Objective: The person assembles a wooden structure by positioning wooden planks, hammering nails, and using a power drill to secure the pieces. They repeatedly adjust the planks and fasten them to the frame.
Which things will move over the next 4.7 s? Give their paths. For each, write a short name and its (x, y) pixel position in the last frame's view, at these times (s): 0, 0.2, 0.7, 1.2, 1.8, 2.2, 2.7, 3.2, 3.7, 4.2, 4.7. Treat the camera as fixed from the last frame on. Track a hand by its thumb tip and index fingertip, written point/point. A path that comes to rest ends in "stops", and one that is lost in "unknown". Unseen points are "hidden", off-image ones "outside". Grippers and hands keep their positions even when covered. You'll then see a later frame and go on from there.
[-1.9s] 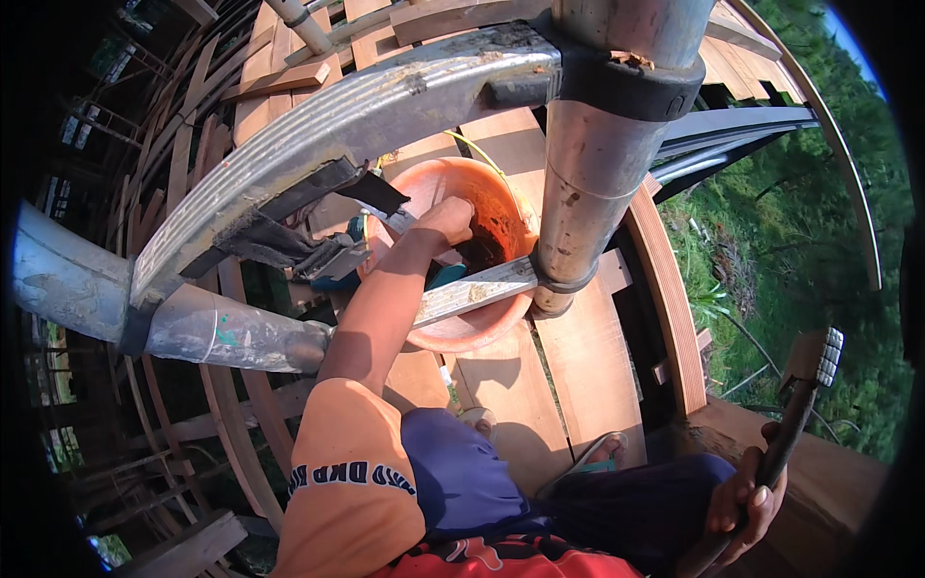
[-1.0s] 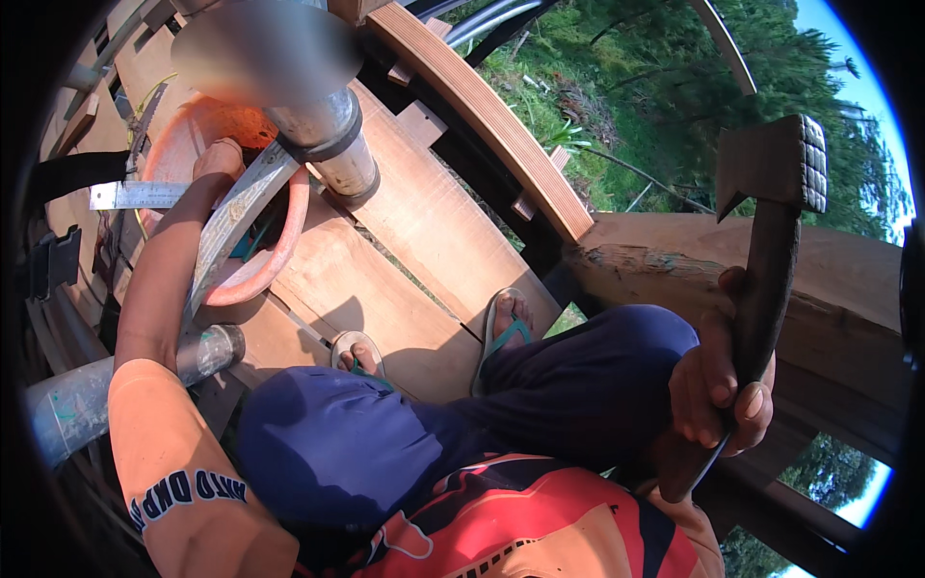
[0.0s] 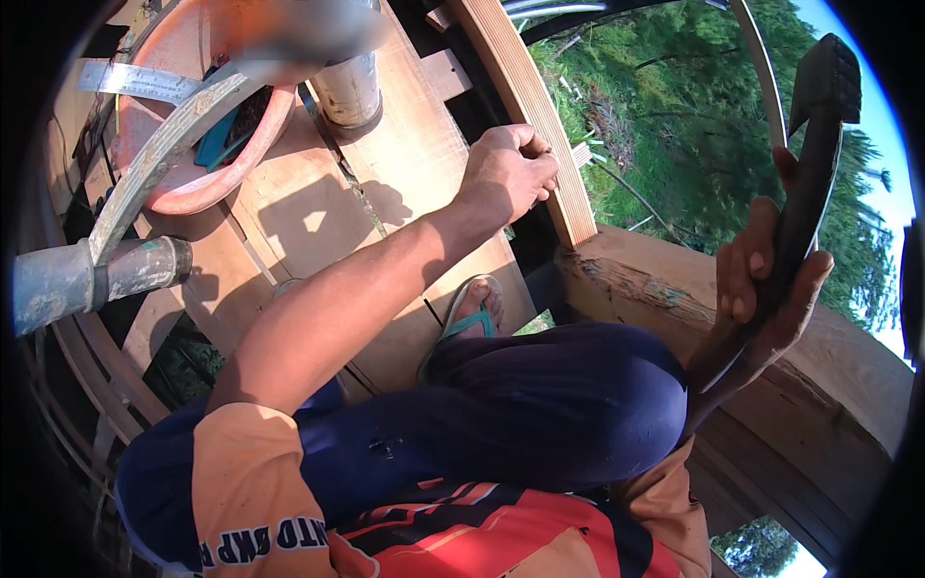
hatchet with wooden handle: (809, 188) (682, 170) (618, 171) (591, 189) (584, 200) (550, 220) (542, 222) (560, 192) (645, 184) (622, 207) (631, 198)
metal nail: (551, 153) (557, 223) (558, 242) (563, 244) (559, 245) (567, 248) (564, 244) (561, 238) hidden hidden hidden
left hand: (555, 169)/(555, 174) (551, 211)/(552, 214) (556, 233)/(556, 237) (560, 232)/(561, 236) (559, 237)/(559, 242) (563, 236)/(566, 237) (565, 237)/(568, 239) (551, 242)/(556, 233) (545, 177)/(586, 135) (539, 185)/(580, 143) (551, 162)/(578, 141)
right hand: (828, 263)/(779, 162) (690, 213)/(687, 166) (605, 227)/(634, 179) (591, 251)/(616, 195) (599, 262)/(611, 206) (592, 248)/(561, 210) (588, 245)/(557, 220) (603, 229)/(572, 180) (646, 222)/(655, 164) (627, 227)/(625, 204) (630, 222)/(644, 188)

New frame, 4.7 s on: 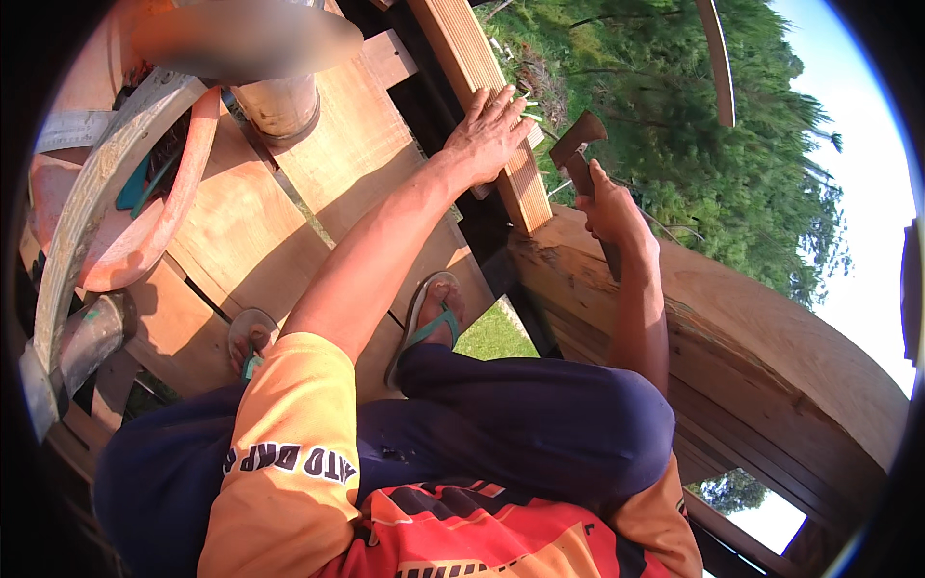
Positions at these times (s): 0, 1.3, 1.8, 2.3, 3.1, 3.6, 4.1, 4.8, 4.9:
hatchet with wooden handle: (582, 176) (571, 203) (540, 226) (529, 230) (619, 194) (629, 169) (571, 178) (566, 175) (583, 166)
grooved wooden beam: (481, 87) (489, 100) (489, 100) (489, 100) (490, 99) (463, 75) (459, 73) (457, 68) (462, 66)
left hand: (497, 144)/(526, 120) (516, 220)/(510, 224) (519, 224)/(517, 227) (519, 223)/(519, 226) (528, 173)/(532, 161) (507, 239)/(538, 167) (511, 237)/(533, 175) stops
right hand: (583, 201)/(595, 164) (575, 236)/(592, 184) (561, 260)/(536, 216) (554, 261)/(528, 221) (612, 224)/(634, 162) (622, 187)/(643, 151) (575, 194)/(568, 189) (571, 193)/(574, 179) (581, 179)/(594, 156)

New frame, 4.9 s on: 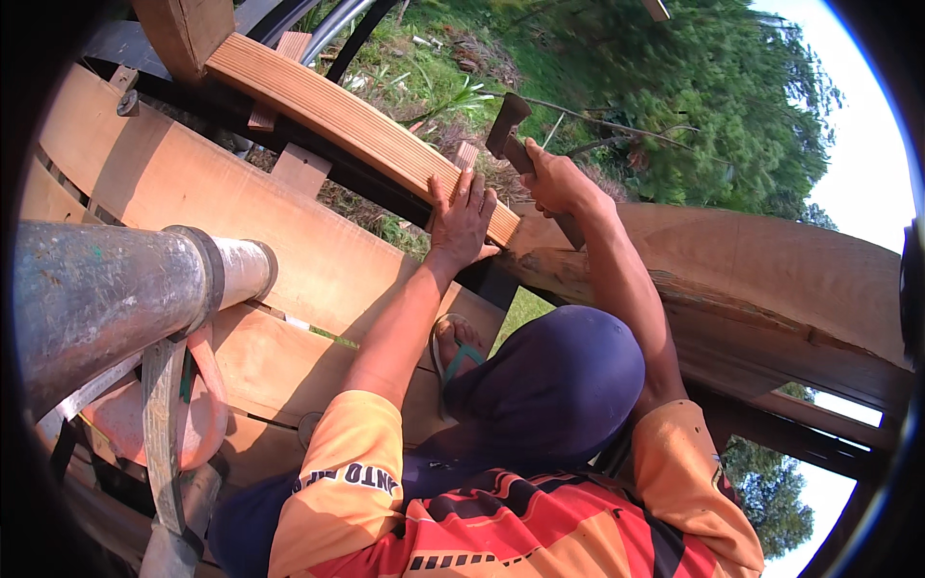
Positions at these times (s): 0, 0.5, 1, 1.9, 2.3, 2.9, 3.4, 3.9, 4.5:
hatchet with wooden handle: (523, 162) (588, 182) (612, 196) (510, 237) (411, 301) (389, 307) (385, 312) (358, 325) (358, 331)
metal nail: hidden hidden hidden (317, 144) hidden hidden hidden (324, 221) (337, 225)
left hand: (494, 248)/(490, 192) (490, 238)/(496, 223) (496, 240)/(495, 219) (324, 150)/(323, 140) (454, 178)/(422, 122) (420, 201)/(417, 140) (438, 175)/(420, 134) (336, 227)/(333, 222) (341, 221)/(340, 229)
right hand: (526, 177)/(530, 145) (579, 200)/(600, 142) (601, 227)/(631, 167) (507, 287)/(519, 221) (419, 342)/(412, 290) (410, 347)/(399, 301) (400, 348)/(392, 303) (365, 357)/(370, 318) (367, 357)/(366, 320)

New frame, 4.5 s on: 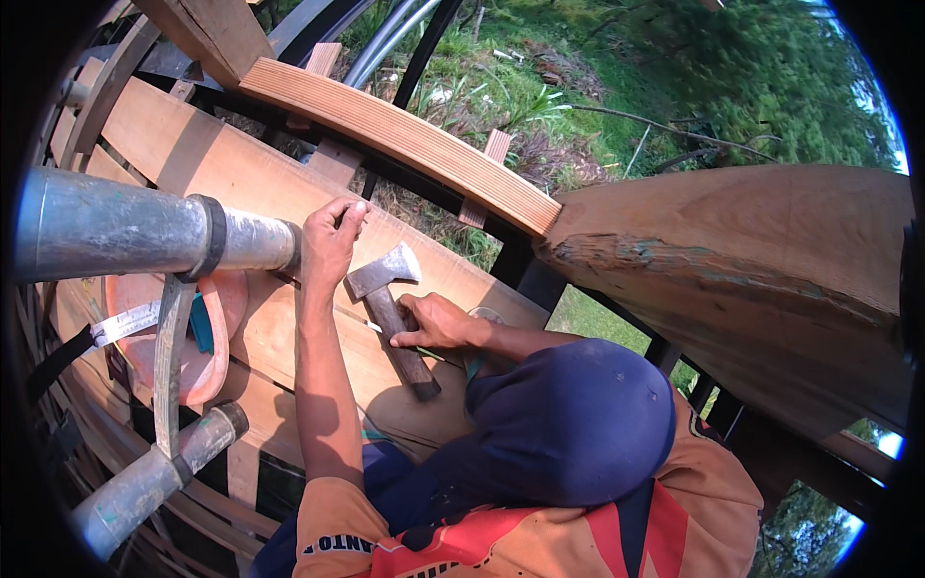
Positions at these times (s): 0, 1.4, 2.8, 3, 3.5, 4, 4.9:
hatchet with wooden handle: (390, 318) (396, 336) stops
grooved wooden beam: (408, 137) (408, 137) (396, 126) (383, 112) (165, 51) (292, 390) (297, 386)
left hand: (362, 203)/(366, 213) (361, 216)/(352, 218) (363, 233)/(342, 218) (374, 203)/(346, 180) (479, 325)/(483, 264) (307, 461)/(253, 391) (323, 405)/(290, 379)
right hand: (395, 343)/(402, 309) (410, 322)/(412, 314) (417, 172)/(437, 123) (419, 164)/(443, 105) (436, 214)/(480, 114) (333, 350)/(297, 340) (332, 318)/(299, 323)

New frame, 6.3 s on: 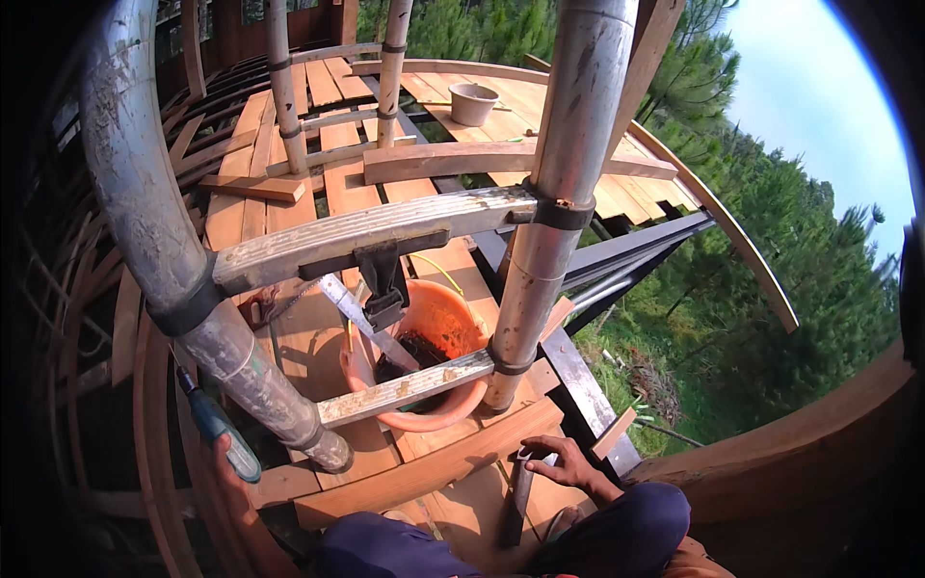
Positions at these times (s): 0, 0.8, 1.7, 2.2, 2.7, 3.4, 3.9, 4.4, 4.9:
grooved wooden beam: (434, 465) (434, 465) (455, 461) (443, 458) (466, 448) (476, 447) (474, 446) (478, 444) (482, 447)
teal power drill: (220, 431) (525, 477) (622, 464) (622, 476) (612, 463) (604, 443) (603, 442) (607, 440) (609, 434)
left hand: (216, 440)/(219, 429) (545, 470)/(523, 462) (507, 452)/(503, 418) (496, 465)/(480, 430) (534, 433)/(508, 407) (531, 425)/(510, 395) stops
right hand: (527, 468)/(523, 445) (560, 504)/(535, 464) (614, 505)/(620, 481) (612, 522)/(618, 499) (600, 509)/(617, 476) (586, 489)/(605, 459) (587, 489)/(606, 459) (592, 482)/(608, 453) (600, 478)/(612, 448)

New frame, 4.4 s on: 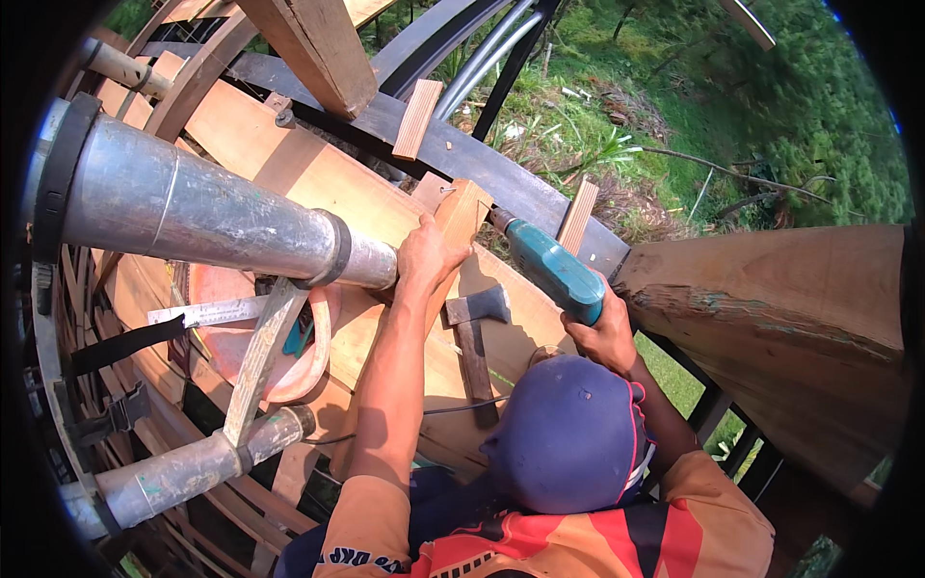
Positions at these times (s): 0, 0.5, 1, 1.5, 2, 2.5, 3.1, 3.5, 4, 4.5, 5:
teal power drill: (552, 270) (558, 262) (523, 285) (511, 294) stops
right hand: (568, 316)/(578, 264) (576, 311)/(581, 256) (532, 343)/(554, 275) (523, 346)/(541, 284) (526, 343)/(536, 283) (528, 339)/(534, 283) stops

